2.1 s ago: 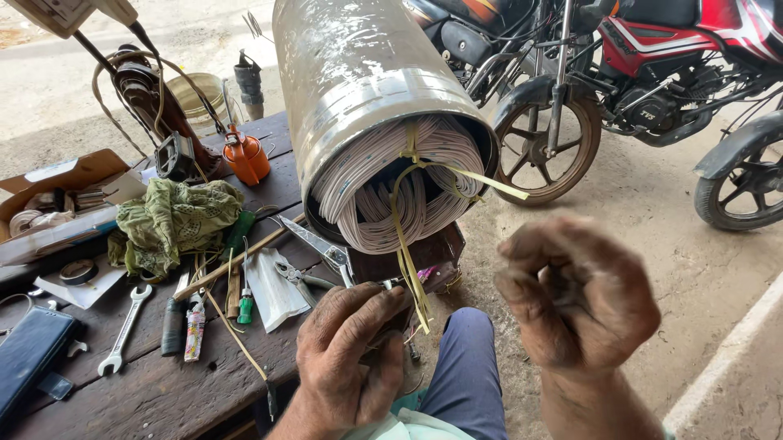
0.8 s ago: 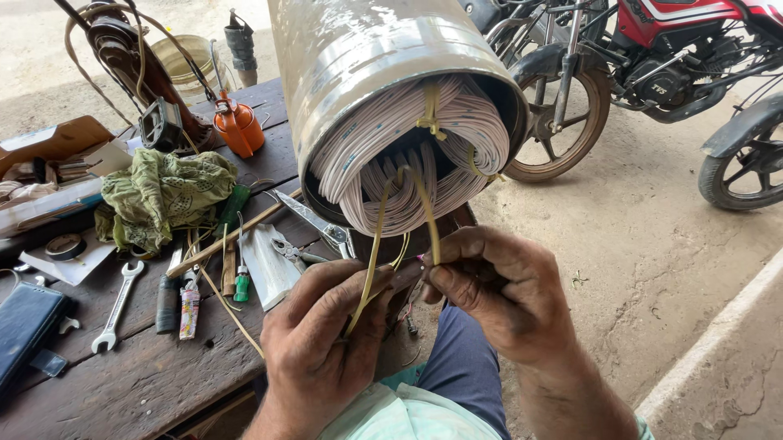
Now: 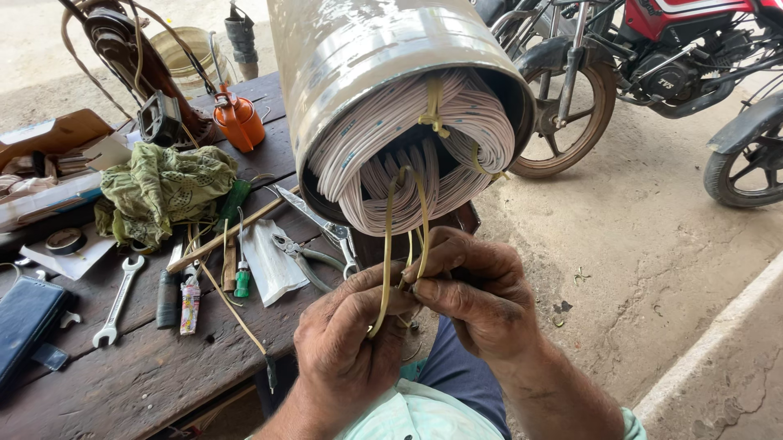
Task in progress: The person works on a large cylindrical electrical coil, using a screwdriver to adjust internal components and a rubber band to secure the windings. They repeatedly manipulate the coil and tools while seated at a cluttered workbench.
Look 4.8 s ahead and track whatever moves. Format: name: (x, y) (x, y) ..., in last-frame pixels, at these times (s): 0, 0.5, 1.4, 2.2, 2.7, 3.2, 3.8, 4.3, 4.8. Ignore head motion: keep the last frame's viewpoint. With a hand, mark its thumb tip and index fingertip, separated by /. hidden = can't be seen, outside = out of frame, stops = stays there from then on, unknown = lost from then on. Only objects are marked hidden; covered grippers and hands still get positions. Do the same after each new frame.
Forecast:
long yellow tying strip: (389, 275) (416, 274) (420, 294) (416, 262) (412, 270) (417, 244) (417, 243) (401, 251) (401, 259)
left hand: (409, 298)/(406, 294) (425, 345)/(400, 343) outside (479, 334)/(459, 327) (490, 344)/(477, 335) (505, 425)/(495, 413) (394, 309)/(395, 244) (382, 287)/(390, 258) (380, 326)/(396, 280)
right hand: (430, 289)/(418, 281) (444, 323)/(421, 291) (496, 310)/(474, 310) (427, 275)/(441, 270) (439, 188)/(446, 200) (447, 362)/(440, 360) (374, 376)/(393, 356) (377, 390)/(400, 358) (445, 385)/(446, 360)

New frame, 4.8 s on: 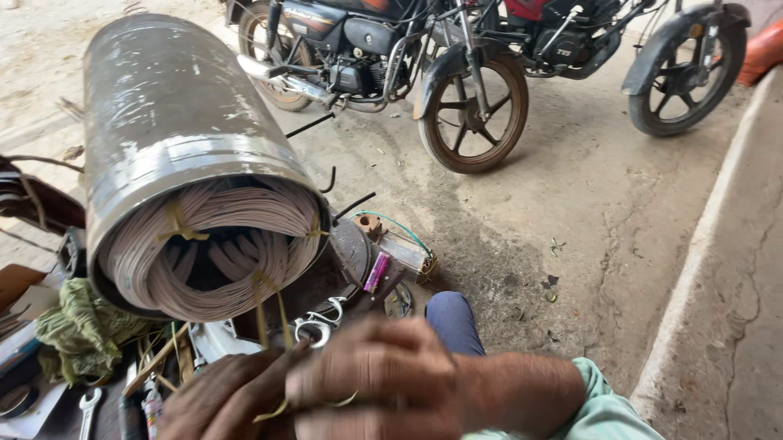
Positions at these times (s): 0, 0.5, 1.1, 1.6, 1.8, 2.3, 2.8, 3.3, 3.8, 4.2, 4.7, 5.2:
long yellow tying strip: (281, 324) (273, 327) (308, 323) (315, 313) (312, 308) (311, 324) (280, 311) (299, 295) (298, 333) (279, 344) (295, 306) (287, 299)
left hand: (300, 387)/(299, 339) (274, 424)/(282, 400) (292, 367)/(284, 339) (230, 298)/(223, 283) (192, 293)/(184, 284) (327, 374)/(320, 361) (308, 355)/(274, 310) (305, 340)/(295, 310) (331, 400)/(314, 395) (403, 341)/(376, 339) (388, 345)/(360, 344) (360, 380)/(348, 339)
right hand: (326, 435)/(308, 414) (306, 379)/(297, 358) (317, 356)/(326, 341) (367, 331)/(361, 321) (348, 324)/(345, 320) (340, 339)/(322, 322) (338, 291)/(314, 300) (314, 345)/(305, 347) (315, 297)/(299, 296) (291, 300)/(256, 286) (288, 291)/(266, 287) (378, 318)/(361, 309)

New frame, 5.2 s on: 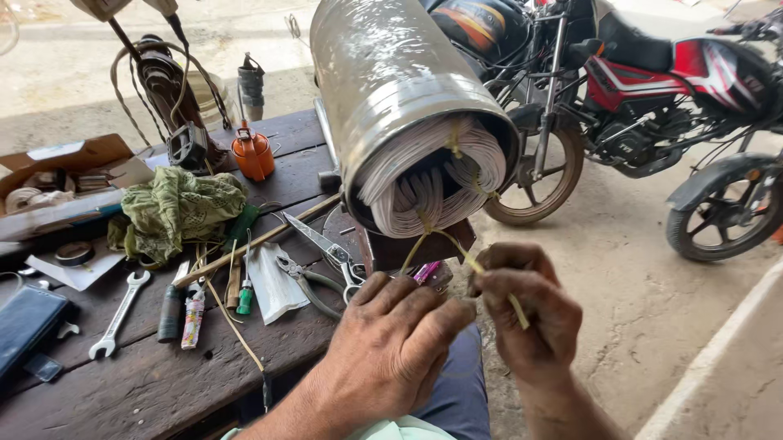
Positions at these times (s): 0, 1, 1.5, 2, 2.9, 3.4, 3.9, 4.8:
long yellow tying strip: (416, 251) (447, 241) (445, 235) (443, 230) (482, 228) (382, 245) (420, 256) (326, 242)
large silver scissors: (336, 255) (336, 255) (336, 255) (336, 255) (336, 255) (336, 255) (395, 275) (535, 321)
left hand: (455, 342)/(471, 300) (418, 338)/(430, 325) (423, 274)/(422, 247) (361, 283)/(350, 255) (415, 328)/(417, 304) (361, 325)/(346, 294) (430, 312)/(392, 250) (319, 263)/(331, 256)
right hand: (488, 296)/(482, 282) (464, 277)/(452, 262) unknown

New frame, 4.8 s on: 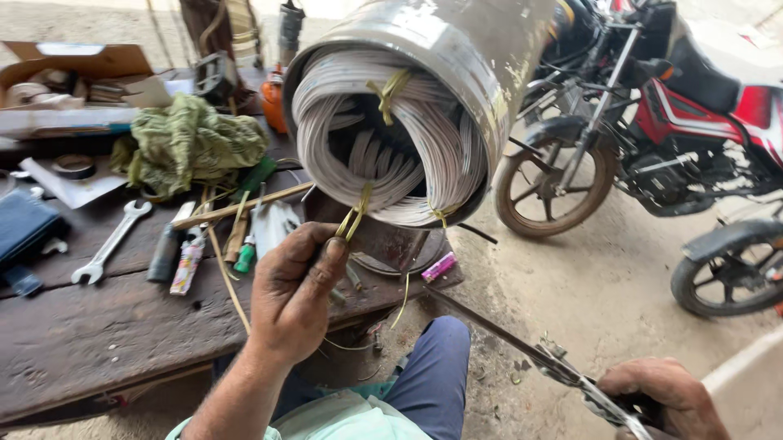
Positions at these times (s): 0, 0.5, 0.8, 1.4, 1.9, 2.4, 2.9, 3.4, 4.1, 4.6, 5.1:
long yellow tying strip: (349, 226) (331, 203) (336, 200) (348, 206) (351, 203) (342, 245) (212, 199) (347, 274) (403, 307) (405, 300) (406, 310)
large silver scissors: (551, 361) (525, 288) (538, 277) (553, 280) (524, 271) (504, 292) (415, 273) (370, 265) (369, 242) stops
left hand: (337, 248)/(350, 243) (325, 224)/(340, 221) (325, 220)/(344, 208) (336, 221)/(357, 213) (340, 227)/(355, 205) (298, 214)/(315, 199) (115, 192)/(120, 179) (304, 208)/(297, 171) (418, 315)/(416, 254) (412, 316)/(415, 258) (428, 249)/(392, 131)
right hand: (611, 425)/(605, 393) (602, 359)/(593, 319) (602, 357)/(605, 312) (610, 359)/(609, 309) (572, 354)/(577, 311) (552, 373)/(548, 335) (430, 309)/(439, 307) (373, 287)/(382, 274) (528, 256)/(610, 237) (455, 251)/(473, 210) (525, 238)/(638, 222)

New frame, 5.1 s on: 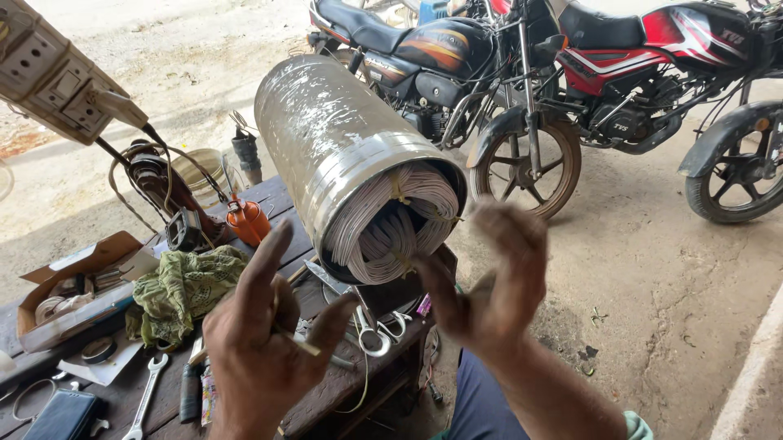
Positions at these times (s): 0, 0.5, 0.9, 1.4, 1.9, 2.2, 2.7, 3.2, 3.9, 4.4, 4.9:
large metal motor cylinder with white windings: (361, 165) (354, 162) (341, 167) (369, 150) (371, 153) (367, 159) (339, 164) (368, 175) stops
long yellow tying strip: (349, 354) (366, 324) (379, 353) (320, 284) (311, 269) (351, 343) (374, 374) (274, 417) (306, 437) outside (366, 436)
green-handled screwdriver-like needle tool: (256, 350) (256, 350) (256, 350) (256, 350) (256, 350) (256, 350) (256, 350) (256, 350) (271, 344) (348, 382) (406, 422)
left hand: (351, 298)/(280, 229) (372, 242)/(297, 170) (324, 290)/(303, 257) (278, 182)/(264, 146) (270, 118)/(275, 106) (302, 89)/(296, 91) (225, 216)/(198, 198) (219, 399)/(228, 396) (279, 357)/(262, 358) (346, 393)/(349, 391) outside/(400, 428)
right hand: (411, 259)/(467, 215) (384, 190)/(393, 122) (341, 209)/(313, 207) (353, 201)/(363, 149) (351, 214)/(373, 145) (342, 205)/(359, 156) (330, 193)/(316, 207) (420, 344)/(418, 338) (365, 430)/(356, 417) (366, 419)/(346, 408) outside/(437, 438)

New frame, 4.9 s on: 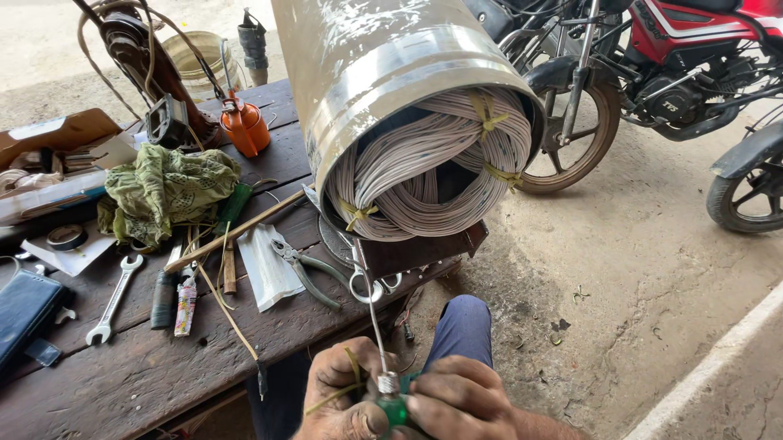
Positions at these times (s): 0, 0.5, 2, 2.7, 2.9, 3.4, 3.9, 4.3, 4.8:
large metal motor cylinder with white windings: (410, 92) (410, 92) (410, 92) (410, 92) (410, 92) (410, 92) (410, 92) (374, 95) (390, 89)
long yellow tying strip: (343, 389) (393, 343) (420, 303) (429, 307) (424, 302) (417, 304) (324, 335) (327, 300) (342, 307)
green-handled screwdriver-like needle tool: (388, 384) (453, 366) (469, 313) (534, 316) (523, 310) (499, 309) (435, 321) (396, 330) (413, 311)
left hand: (372, 421)/(379, 385) (433, 324)/(455, 341) (457, 278)/(460, 299) (474, 284)/(487, 307) (461, 275)/(478, 305) (451, 270)/(467, 294) (347, 263)/(322, 239) (340, 251)/(298, 193) (348, 260)/(307, 201)
right hand: (400, 422)/(417, 405) (466, 418)/(480, 388) (463, 356)/(484, 347) (551, 354)/(561, 322) (555, 353)/(561, 321) (523, 355)/(529, 336) (439, 358)/(443, 348) (389, 375)/(395, 373) (414, 359)/(418, 364)

